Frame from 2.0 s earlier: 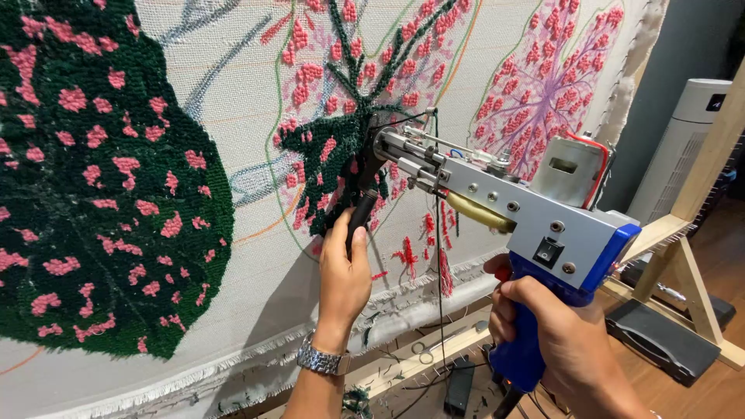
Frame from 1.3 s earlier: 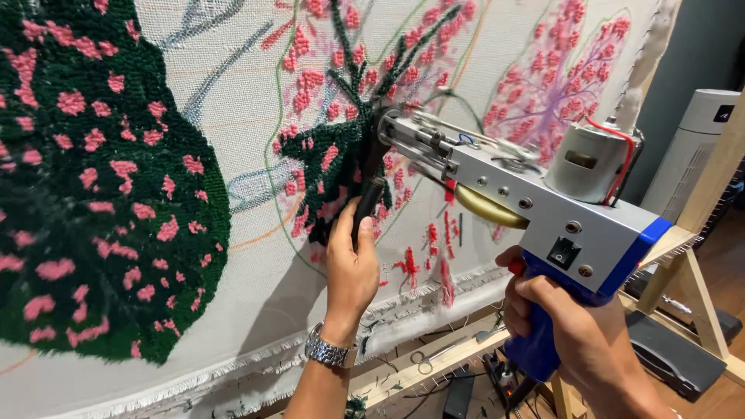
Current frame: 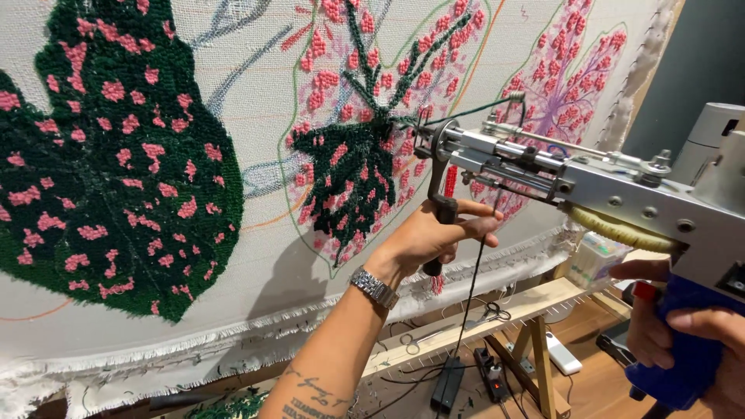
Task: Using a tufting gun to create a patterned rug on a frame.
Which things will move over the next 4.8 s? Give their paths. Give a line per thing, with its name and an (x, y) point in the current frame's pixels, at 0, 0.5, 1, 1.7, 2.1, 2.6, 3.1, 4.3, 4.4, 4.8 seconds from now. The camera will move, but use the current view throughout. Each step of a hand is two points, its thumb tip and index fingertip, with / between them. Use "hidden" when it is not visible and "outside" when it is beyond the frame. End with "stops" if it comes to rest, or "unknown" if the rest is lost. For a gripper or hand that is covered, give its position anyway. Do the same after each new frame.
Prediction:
blue and silver tufting gun: (658, 209) (634, 207) (621, 204) (578, 178) (532, 179) (520, 181) (516, 182) (613, 199) (621, 200) (635, 189)
left hand: (489, 224)/(495, 222) (474, 245)/(467, 250) (472, 226)/(476, 229) (452, 200)/(458, 215) (437, 193)/(437, 208) (434, 191)/(436, 192) (432, 188)/(433, 188) (478, 197)/(482, 182) (482, 198)/(493, 193) (480, 197)/(493, 180)
right hand: (678, 318)/(631, 281) (669, 312)/(614, 275) (648, 300)/(595, 260) (603, 261)/(570, 242) (546, 259)/(514, 236) (528, 253)/(504, 240) (520, 257)/(496, 241) (635, 299)/(594, 259) (635, 299)/(598, 255) (656, 288)/(607, 251)

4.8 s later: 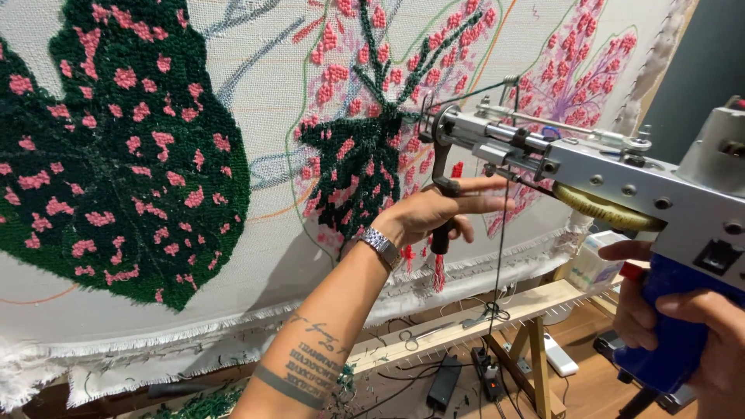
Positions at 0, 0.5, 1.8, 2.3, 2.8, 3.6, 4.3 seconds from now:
blue and silver tufting gun: (652, 201) (664, 206) (579, 188) (537, 191) (550, 182) (629, 214) (598, 216)
left hand: (494, 205)/(506, 187) (497, 221)/(500, 224) (470, 220)/(458, 226) (453, 197)/(451, 200) (455, 188)/(458, 181) (489, 210)/(496, 219) (475, 225)/(483, 235)
right hand: (670, 302)/(619, 262) (681, 305)/(624, 263) (608, 273)/(561, 241) (549, 268)/(521, 248) (563, 262)/(532, 241) (647, 313)/(609, 262) (628, 305)/(584, 262)

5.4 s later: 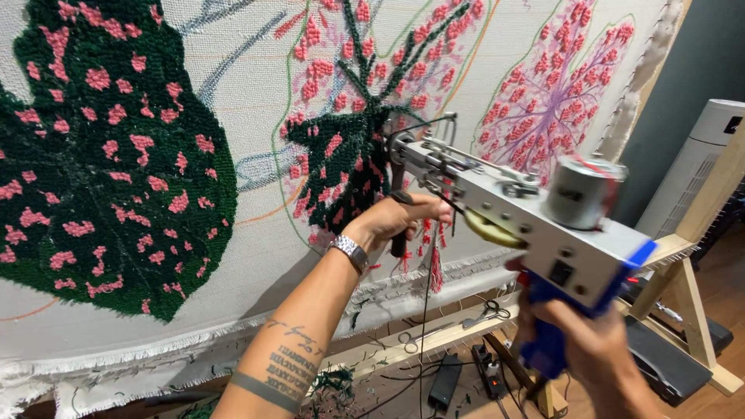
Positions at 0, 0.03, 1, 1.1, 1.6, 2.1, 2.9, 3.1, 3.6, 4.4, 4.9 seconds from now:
blue and silver tufting gun: (526, 227) (540, 229) (625, 221) (631, 221) (624, 215) (597, 203) (518, 207) (517, 205) (517, 201) (559, 203) (616, 224)
left hand: (445, 206)/(448, 212) (449, 211)/(453, 214) (477, 224)/(490, 229) (480, 227)/(492, 231) (481, 215)/(490, 225) (468, 219)/(472, 227) (441, 190)/(436, 207) (439, 187)/(438, 200) (438, 181)/(434, 195) (445, 195)/(459, 178) (482, 210)/(485, 214)
right hand: (538, 304)/(528, 270) (554, 310)/(540, 272) (655, 319)/(603, 267) (664, 323)/(613, 276) (658, 310)/(603, 258) (631, 293)/(580, 252) (525, 287)/(498, 259) (525, 283)/(499, 256) (524, 278)/(492, 249) (575, 289)/(540, 236) (640, 327)/(591, 273)

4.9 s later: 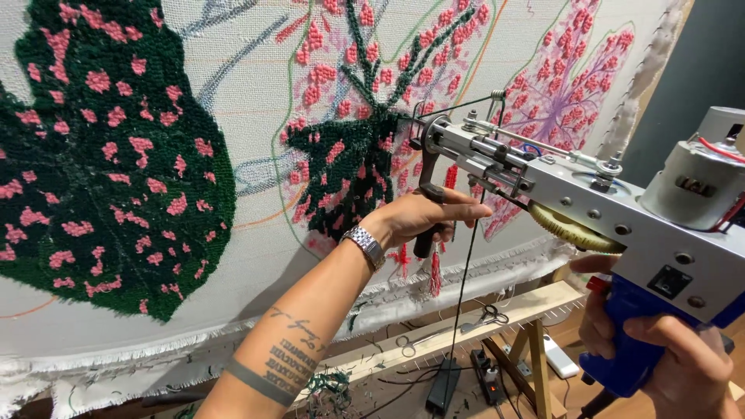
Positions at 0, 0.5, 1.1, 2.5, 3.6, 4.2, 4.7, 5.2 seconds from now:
blue and silver tufting gun: (617, 229) (616, 229) (585, 240) (506, 231) (543, 224) (619, 258) (598, 251) (628, 270)
left hand: (482, 214)/(485, 218) (471, 242)/(469, 244) (457, 262)/(449, 264) (437, 215)/(440, 220) (449, 209)/(451, 206) (491, 232)/(494, 237) (474, 236)/(476, 235) (425, 191)/(400, 183)
right hand: (641, 332)/(592, 278) (644, 329)/(595, 276) (623, 334)/(576, 285) (517, 305)/(496, 270) (554, 296)/(525, 259) (621, 328)/(596, 291) (615, 324)/(579, 290) (630, 337)/(586, 300)

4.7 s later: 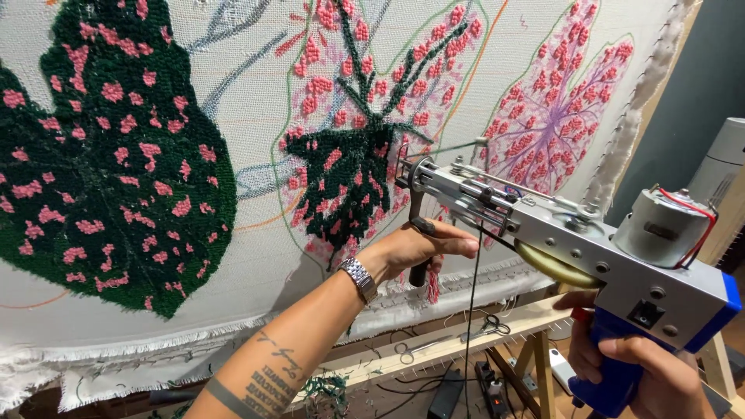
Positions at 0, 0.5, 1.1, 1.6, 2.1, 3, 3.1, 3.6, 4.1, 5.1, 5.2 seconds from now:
blue and silver tufting gun: (600, 268) (635, 288) (630, 284) (642, 288) (639, 281) (621, 274) (623, 275) (620, 274) (611, 272) (609, 276) (607, 276)
left hand: (471, 248)/(476, 247) (421, 202)/(399, 193) (391, 154)/(384, 151) (395, 135)/(384, 131) (398, 127)/(381, 127) (391, 138)/(383, 135) (384, 132)/(377, 132) (402, 172)/(383, 156) (393, 163)/(384, 156) (398, 181)/(382, 184) (421, 215)/(387, 236)
right hand: (616, 344)/(581, 307) (635, 358)/(591, 318) (631, 351)/(584, 310) (642, 360)/(597, 316) (643, 353)/(596, 315) (638, 352)/(585, 305) (641, 352)/(588, 303) (637, 351)/(584, 304) (631, 351)/(589, 309) (631, 358)/(582, 315) (633, 358)/(575, 316)

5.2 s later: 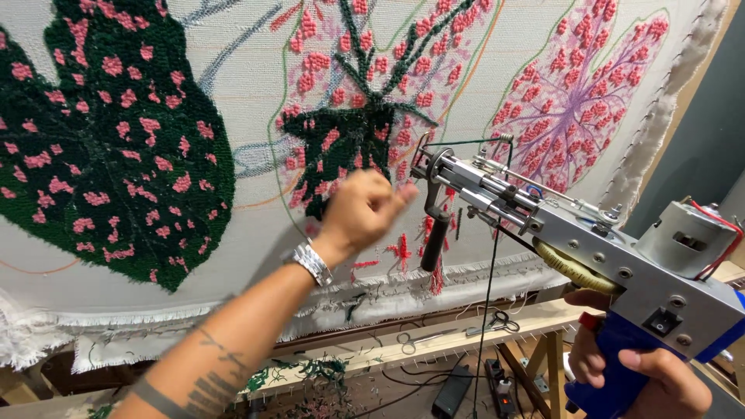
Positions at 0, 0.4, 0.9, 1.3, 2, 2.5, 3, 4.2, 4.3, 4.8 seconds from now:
blue and silver tufting gun: (617, 271) (609, 270) (618, 239) (624, 234) (630, 216) (646, 208) (632, 183) (508, 189) (514, 186) (529, 174)
left hand: (414, 197)/(379, 218) (451, 248)/(456, 246) (444, 271)/(448, 276) (433, 249)/(456, 251) (436, 241)/(460, 237) (449, 225)/(466, 222) (450, 189)/(463, 201) (427, 168)/(433, 173) (429, 166)/(433, 177) (431, 157)/(440, 168)
right hand: (638, 360)/(579, 313) (643, 360)/(582, 313) (671, 337)/(596, 291) (657, 320)/(604, 303) (667, 310)/(598, 280) (686, 318)/(620, 275) (660, 289)/(600, 251) (495, 268)/(478, 237) (502, 266)/(484, 239) (525, 262)/(500, 229)

